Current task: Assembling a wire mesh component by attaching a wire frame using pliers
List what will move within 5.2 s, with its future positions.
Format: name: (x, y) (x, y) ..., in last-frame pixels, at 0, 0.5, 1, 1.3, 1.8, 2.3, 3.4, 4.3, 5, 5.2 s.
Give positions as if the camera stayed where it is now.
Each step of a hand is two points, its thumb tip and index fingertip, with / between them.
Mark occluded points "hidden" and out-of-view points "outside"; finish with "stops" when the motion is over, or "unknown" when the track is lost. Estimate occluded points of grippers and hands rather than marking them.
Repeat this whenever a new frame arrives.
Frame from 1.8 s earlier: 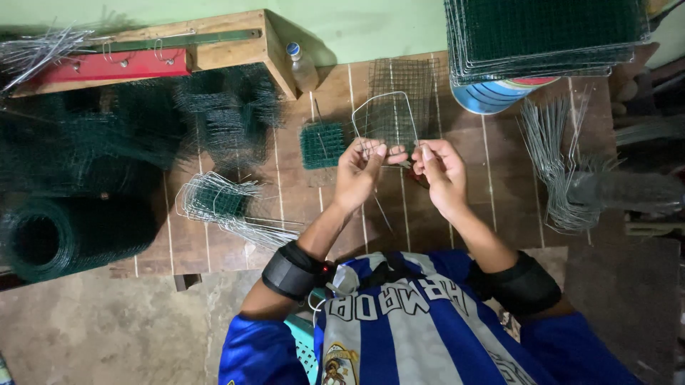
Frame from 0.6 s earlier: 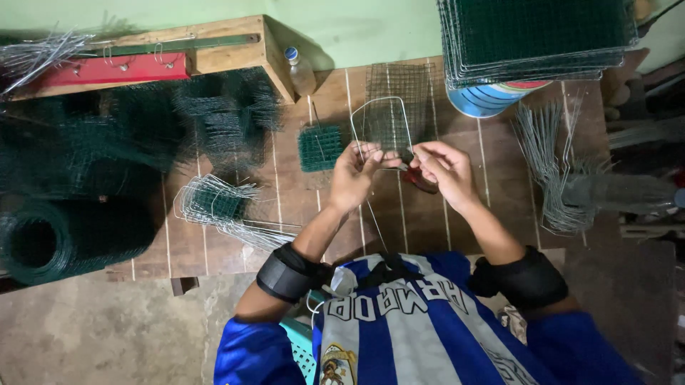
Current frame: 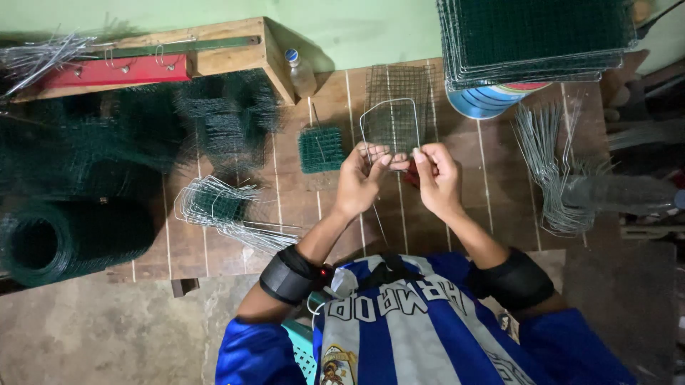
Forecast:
bent silver wire frame with small mesh panel: (390, 128) (394, 130) (407, 126) (406, 127) (397, 127) (395, 133) (400, 149) (402, 141) (395, 116) (390, 122)
left hand: (388, 158)/(386, 152) (391, 160)/(389, 152) (380, 169)/(381, 159) (378, 164)/(379, 163) (367, 151)/(365, 155) (371, 149)/(378, 137) (374, 154)/(384, 144) (371, 156)/(374, 140) (390, 153)/(397, 144) (396, 149)/(401, 146)
right hand: (418, 153)/(419, 157) (419, 150)/(422, 158) (430, 149)/(428, 157) (427, 150)/(429, 158) (414, 156)/(417, 164) (417, 157)/(413, 156) (432, 141)/(430, 148) (438, 138)/(437, 146) (432, 128)/(426, 133) (425, 133)/(417, 133)

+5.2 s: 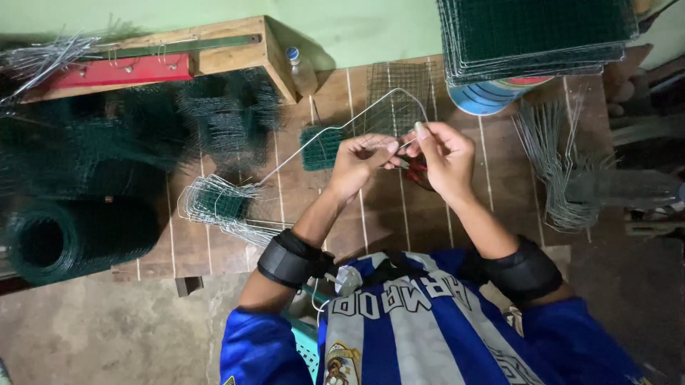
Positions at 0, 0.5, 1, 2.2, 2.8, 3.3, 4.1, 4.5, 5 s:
bent silver wire frame with small mesh panel: (385, 120) (380, 125) (378, 127) (370, 127) (369, 131) (374, 131) (385, 151) (387, 167) (385, 179)
left hand: (392, 147)/(397, 143) (394, 153)/(394, 148) (396, 157)/(395, 147) (392, 155)/(390, 147) (394, 154)/(389, 148) (397, 156)/(392, 148) (400, 177)/(397, 167) (402, 189)/(404, 176) (384, 153)/(396, 159)
right hand: (420, 130)/(413, 130) (415, 134)/(409, 136) (419, 136)/(408, 143) (406, 147)/(404, 143) (406, 141)/(406, 142) (405, 141)/(410, 145) (417, 127)/(407, 126) (410, 146)/(410, 139) (407, 153)/(404, 147)

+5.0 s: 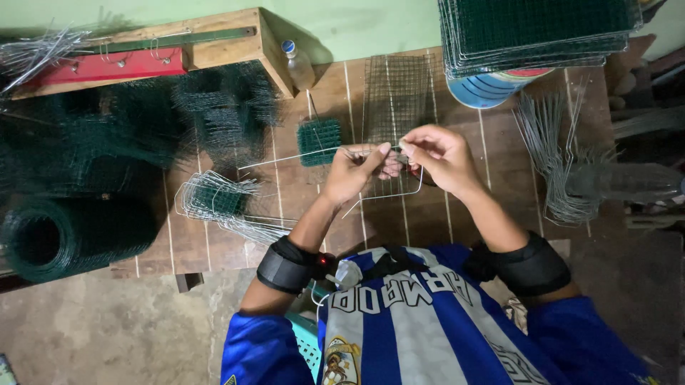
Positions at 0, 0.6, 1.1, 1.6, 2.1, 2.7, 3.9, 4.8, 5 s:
bent silver wire frame with small mesh panel: (385, 174) (385, 177) (386, 178) (388, 179) (385, 180) (385, 180) (385, 171) (380, 153) (354, 135)
left hand: (385, 147)/(397, 154) (389, 152)/(397, 156) (386, 152)/(396, 158) (395, 155)/(400, 165) (388, 155)/(395, 162) (386, 155)/(393, 162) (363, 149)/(359, 153) (372, 176)/(372, 157) (350, 157)/(342, 139)
right hand: (408, 148)/(405, 142) (404, 152)/(403, 148) (410, 155)/(406, 145) (409, 146)/(411, 154) (406, 159)/(403, 159) (408, 168)/(403, 157) (410, 162)/(409, 159) (431, 127)/(419, 134) (407, 161)/(422, 159)

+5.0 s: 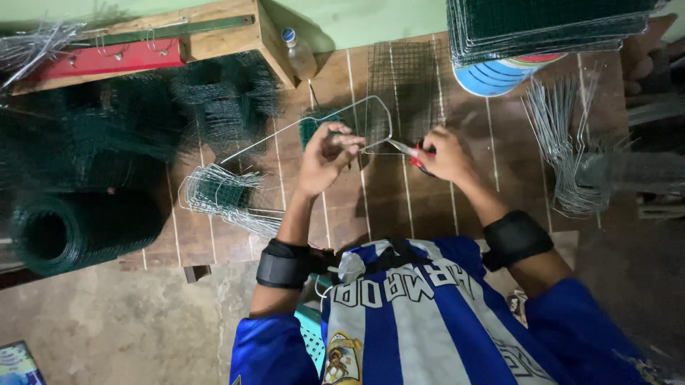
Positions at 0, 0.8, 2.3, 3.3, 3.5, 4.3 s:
bent silver wire frame with small mesh panel: (359, 126) (351, 122) (325, 111) (327, 116) (325, 119) (325, 126)
red-handled needle-nose pliers: (415, 154) (408, 154) (382, 140) (378, 143) (371, 148) (367, 143)
left hand: (354, 149)/(346, 131) (345, 143)/(340, 125) (346, 123)/(332, 99) (348, 126)/(336, 108) (347, 128)/(334, 111) (346, 134)/(338, 121)
right hand: (413, 152)/(428, 150) (420, 173)/(423, 159) (399, 146)/(399, 146) (400, 148)/(398, 149) (401, 153)/(400, 151) (398, 151)/(406, 145)

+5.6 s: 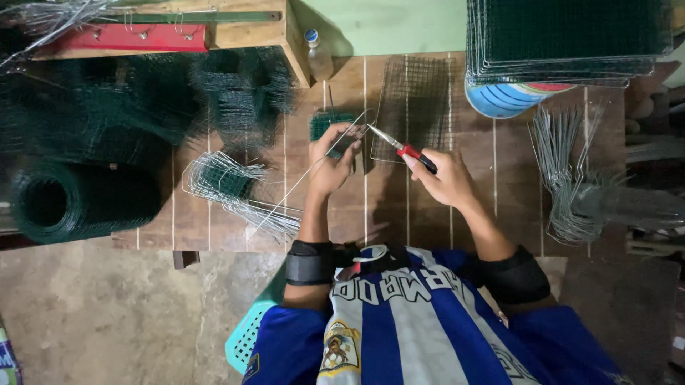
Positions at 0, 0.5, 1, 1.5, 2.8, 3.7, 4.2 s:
red-handled needle-nose pliers: (406, 151) (402, 153) (403, 146) (412, 138) (403, 151) (403, 153) (411, 160)
left hand: (357, 142)/(353, 128) (356, 144)/(351, 131) (348, 147)/(351, 131) (354, 144)/(347, 129) (357, 147)/(348, 129) (357, 147)/(352, 132) (364, 157)/(359, 134)
right hand: (408, 160)/(414, 169) (416, 155)/(407, 173) (405, 154)/(413, 165) (412, 151)/(411, 143) (403, 165)/(406, 162) (403, 167)/(405, 165) (405, 170)/(411, 166)

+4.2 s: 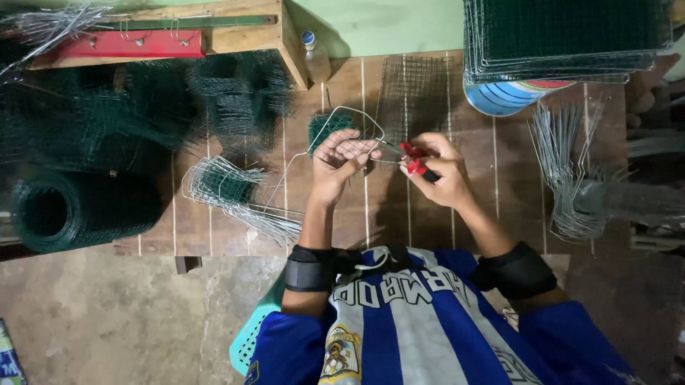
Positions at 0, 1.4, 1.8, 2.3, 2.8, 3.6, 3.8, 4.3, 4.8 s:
bent silver wire frame with small mesh panel: (347, 137) (359, 144) (363, 142) (369, 137) (370, 141) (369, 139) (367, 138) (357, 135) (361, 141)
left hand: (364, 157)/(358, 134) (372, 173)/(375, 145) (375, 170)/(376, 142) (378, 166)/(383, 141) (381, 167)/(382, 145) (385, 160)/(381, 136) (384, 160)/(380, 138) (374, 154)/(369, 133) (376, 148)/(373, 134)
right hand: (405, 169)/(411, 165) (413, 160)/(414, 151) (411, 156)/(416, 149) (415, 166)/(420, 159) (405, 168)/(412, 159) (401, 173)/(402, 162) (401, 179)/(399, 161) (402, 177)/(407, 168) (398, 179)/(405, 172)

